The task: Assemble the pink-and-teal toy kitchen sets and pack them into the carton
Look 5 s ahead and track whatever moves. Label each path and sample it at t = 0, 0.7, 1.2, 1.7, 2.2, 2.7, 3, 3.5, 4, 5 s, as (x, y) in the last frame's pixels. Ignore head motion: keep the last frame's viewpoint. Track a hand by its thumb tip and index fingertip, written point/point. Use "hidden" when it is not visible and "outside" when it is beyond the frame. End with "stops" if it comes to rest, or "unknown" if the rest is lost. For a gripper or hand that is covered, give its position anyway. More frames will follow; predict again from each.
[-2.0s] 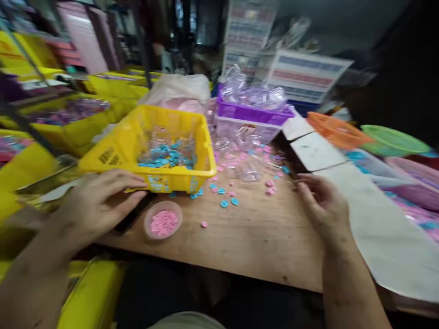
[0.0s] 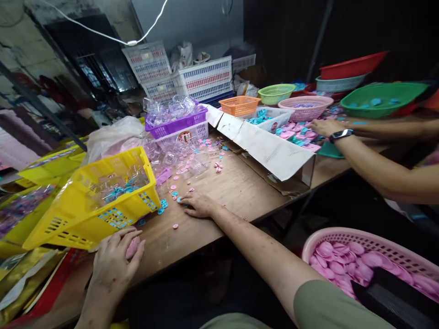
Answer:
right hand: (184, 212)/(178, 205) (305, 220)/(300, 219) (316, 292)/(307, 273) (321, 246)/(318, 236) (203, 218)/(197, 208) (205, 220)/(198, 209) (209, 219)/(205, 215) (211, 207)/(211, 206) (205, 212)/(210, 202) (206, 211)/(209, 213)

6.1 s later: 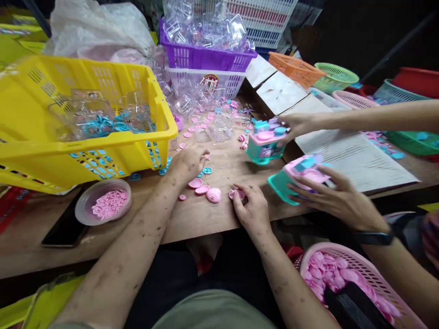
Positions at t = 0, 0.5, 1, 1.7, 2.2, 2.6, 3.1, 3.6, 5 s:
pink oval toy dish: (237, 195) (241, 190) (246, 183) stops
pink oval toy dish: (213, 195) (213, 195) (213, 195) (234, 191) (234, 190) (232, 191) (231, 192) (239, 189) (239, 189)
pink oval toy dish: hidden hidden hidden hidden hidden hidden hidden (231, 197) (212, 206)
left hand: (202, 156)/(208, 154) (207, 159)/(207, 161) (200, 157)/(206, 156) (217, 176)/(217, 176) (230, 192)/(233, 189) (232, 193)/(233, 191) (232, 194)/(231, 193) (229, 196)/(230, 195) (104, 204)/(107, 202)
right hand: (235, 192)/(232, 187) (214, 199)/(214, 194) (228, 200)/(225, 193) (233, 196)/(237, 193) (231, 188)/(228, 187) (231, 191)/(226, 184) (231, 193)/(226, 185) (229, 197)/(222, 186) (217, 200)/(208, 195)

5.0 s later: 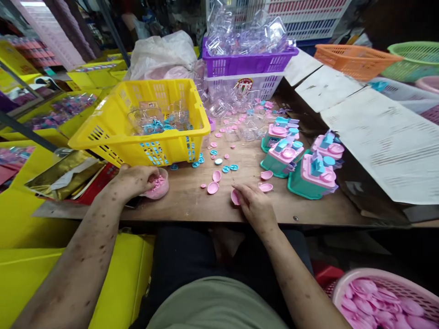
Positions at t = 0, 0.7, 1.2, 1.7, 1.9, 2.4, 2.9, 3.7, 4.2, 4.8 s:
pink oval toy dish: (235, 196) (237, 195) (236, 205) (236, 206) (235, 208) (234, 208) (239, 205) (240, 189) (240, 188) (241, 182)
pink oval toy dish: (213, 188) (213, 188) (213, 188) (213, 188) (213, 188) (213, 188) (213, 188) (213, 188) (213, 188) (229, 197)
right hand: (241, 192)/(232, 186) (235, 200)/(233, 194) (233, 212)/(231, 207) (234, 216)/(232, 211) (234, 215)/(231, 211) (233, 216)/(232, 211) (240, 213)/(238, 209) (239, 192)/(236, 193) (231, 195)/(227, 187) (227, 206)/(226, 203)

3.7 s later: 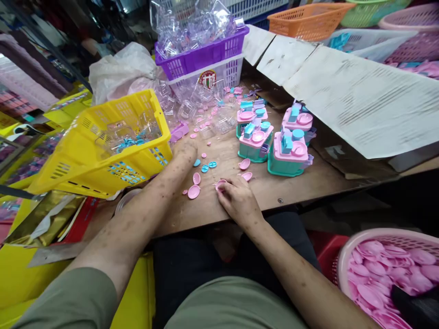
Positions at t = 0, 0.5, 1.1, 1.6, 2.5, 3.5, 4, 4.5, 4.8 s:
pink oval toy dish: (193, 192) (193, 192) (202, 198) (209, 234) (206, 246) hidden hidden hidden (215, 206)
pink oval toy dish: (196, 178) (196, 178) (196, 178) (196, 178) (196, 178) (196, 178) (194, 195) (189, 229) (205, 241)
right hand: (219, 189)/(216, 190) (210, 194)/(204, 187) (203, 208)/(201, 206) (211, 240)/(205, 241) (212, 252)/(205, 255) (205, 188)/(198, 186) (190, 190)/(186, 190) (189, 239)/(183, 240) (188, 249)/(191, 239)

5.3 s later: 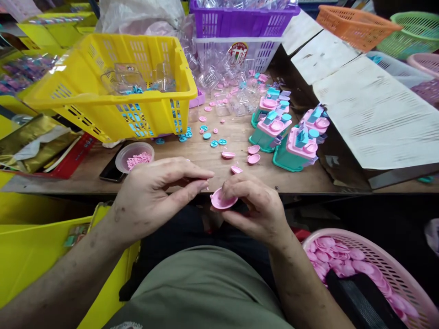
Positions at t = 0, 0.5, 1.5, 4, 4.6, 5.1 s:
pink-and-teal toy kitchen set: (270, 131) (270, 131) (270, 131) (281, 122) (221, 158) (210, 165)
left hand: (207, 185)/(215, 180) (211, 189)/(219, 187) (222, 176)/(223, 153) (278, 149)/(271, 115) (233, 178)/(215, 152) (228, 193)/(220, 146)
right hand: (210, 210)/(219, 205) (215, 207)/(220, 207) (236, 163)/(240, 160) unknown

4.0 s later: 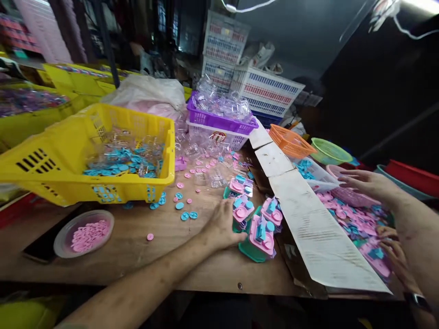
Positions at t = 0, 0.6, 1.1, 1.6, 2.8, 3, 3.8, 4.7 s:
pink-and-teal toy kitchen set: (241, 213) (176, 255) (151, 274) (139, 274) (144, 278) (144, 278) (149, 278) (95, 272)
clear plastic cover: hidden hidden hidden (110, 279) (89, 310) (90, 309) (149, 276) (93, 254)
left hand: (240, 236)/(234, 201) (192, 269)/(176, 242) (181, 297)/(182, 235) (177, 289)/(171, 233) (184, 288)/(172, 236) (184, 288)/(173, 236) (183, 292)/(173, 234) (130, 288)/(114, 260)

